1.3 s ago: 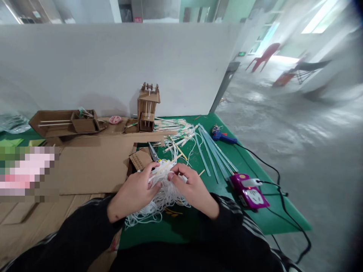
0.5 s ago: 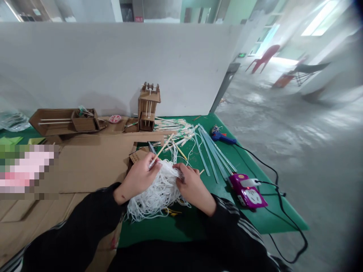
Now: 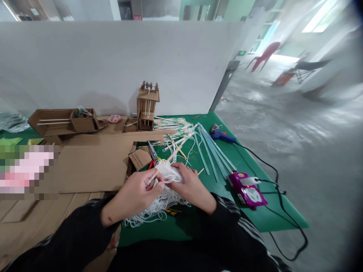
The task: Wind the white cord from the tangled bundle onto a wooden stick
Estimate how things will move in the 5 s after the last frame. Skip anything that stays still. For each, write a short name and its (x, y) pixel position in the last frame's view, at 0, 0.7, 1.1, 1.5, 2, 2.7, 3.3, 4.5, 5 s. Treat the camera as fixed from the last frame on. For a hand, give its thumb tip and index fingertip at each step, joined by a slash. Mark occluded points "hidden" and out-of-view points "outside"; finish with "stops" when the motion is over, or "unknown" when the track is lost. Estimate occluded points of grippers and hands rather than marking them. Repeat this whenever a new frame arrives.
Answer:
tangled white cord bundle: (161, 195) (159, 194) (158, 192) (158, 194) (164, 194) (165, 195) (165, 196) (165, 199) (153, 206)
wooden stick wound with white cord: (153, 178) (155, 174) (143, 175) (140, 187) (149, 168) (163, 177) (165, 174) hidden hidden
left hand: (162, 181)/(161, 185) (161, 177)/(164, 165) (147, 177)/(150, 165) (140, 189)/(120, 202) (164, 177)/(150, 187) (166, 177)/(166, 176) (162, 179)/(165, 167) unknown
right hand: (170, 179)/(171, 168) (174, 178)/(169, 172) (176, 175)/(172, 171) (175, 174)/(173, 170) (177, 178)/(174, 169) (175, 178)/(174, 169) (172, 182)/(171, 170) (178, 180)/(178, 182) (164, 196)/(164, 200)

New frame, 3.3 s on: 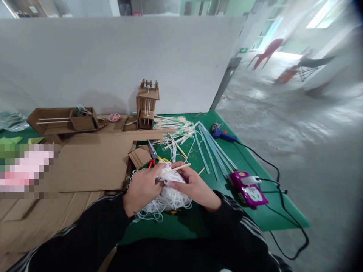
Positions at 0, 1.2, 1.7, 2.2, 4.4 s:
tangled white cord bundle: (164, 195) (164, 198) (152, 205) (155, 206) hidden
wooden stick wound with white cord: (164, 173) hidden hidden (144, 168) (94, 159)
right hand: (172, 181)/(171, 168) (178, 179)/(178, 181) (164, 195)/(163, 199) (164, 187)/(158, 194) unknown

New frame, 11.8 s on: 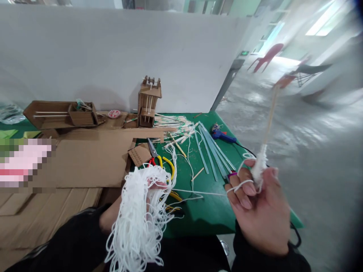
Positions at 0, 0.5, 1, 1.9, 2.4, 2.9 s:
tangled white cord bundle: hidden hidden (158, 212) (169, 210) (174, 212) hidden
wooden stick wound with white cord: (265, 144) (200, 198) (185, 197) hidden hidden (132, 179)
right hand: (267, 164)/(247, 163) (214, 201)/(214, 205) (194, 199)/(193, 201) (165, 197)/(159, 191) unknown

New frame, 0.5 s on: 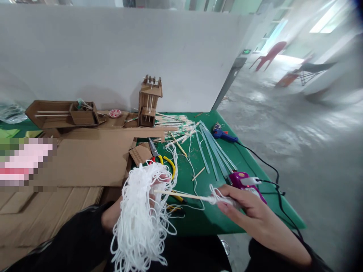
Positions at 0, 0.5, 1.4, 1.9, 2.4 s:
tangled white cord bundle: hidden (159, 212) (170, 210) (175, 212) hidden
wooden stick wound with white cord: (201, 198) (186, 196) hidden hidden (133, 178)
right hand: (216, 201)/(216, 206) (196, 199)/(194, 201) (166, 197)/(160, 191) unknown

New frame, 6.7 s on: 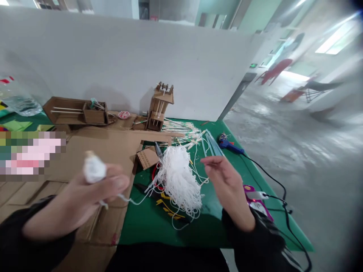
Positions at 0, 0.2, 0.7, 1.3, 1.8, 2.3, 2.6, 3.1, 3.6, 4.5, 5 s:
wooden stick wound with white cord: (95, 171) (149, 166) (157, 189) (189, 208) (183, 216) (179, 210) (174, 196) (174, 203) (181, 193) (175, 185) (171, 184)
left hand: (117, 176)/(104, 196) (168, 166)/(153, 182) (164, 160)/(175, 186) (146, 167)/(138, 180) (158, 181)/(162, 163) (170, 191)/(172, 187) (164, 180)/(163, 182) (143, 159)/(142, 161) (168, 202)/(176, 183) (178, 219)/(164, 231) (165, 217)/(163, 234)
right hand: (206, 166)/(203, 162) (171, 198)/(171, 183) (171, 172)/(168, 172) (193, 167)/(187, 174) (177, 175)/(166, 180) (170, 186)/(160, 192) (171, 197)/(171, 198) (175, 205)/(175, 211) (179, 197)/(174, 196) (178, 188)/(171, 184) (177, 188)/(174, 189)

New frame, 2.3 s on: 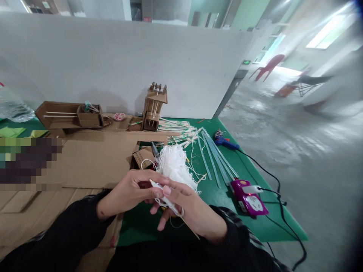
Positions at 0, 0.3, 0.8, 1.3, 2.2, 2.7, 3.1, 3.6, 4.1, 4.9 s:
wooden stick wound with white cord: (173, 208) (169, 195) (170, 201) (175, 191) (170, 184) (166, 183) (176, 201) (164, 187) (155, 180) (154, 180)
left hand: (164, 190)/(167, 186) (158, 179)/(158, 181) (136, 159)/(137, 161) (162, 201)/(171, 181) (173, 217)/(159, 229) (159, 215)/(157, 232) (159, 223)/(143, 239) (163, 191)/(168, 196) (158, 181)/(160, 182) (153, 181)/(158, 182)
right hand: (164, 184)/(154, 191) (165, 196)/(167, 196) (171, 203)/(171, 209) (174, 195)/(169, 194) (173, 187)/(166, 183) (172, 186)/(169, 187) (172, 201)/(165, 203) (171, 190)/(174, 194) (167, 188)/(167, 189) (163, 189)/(163, 188)

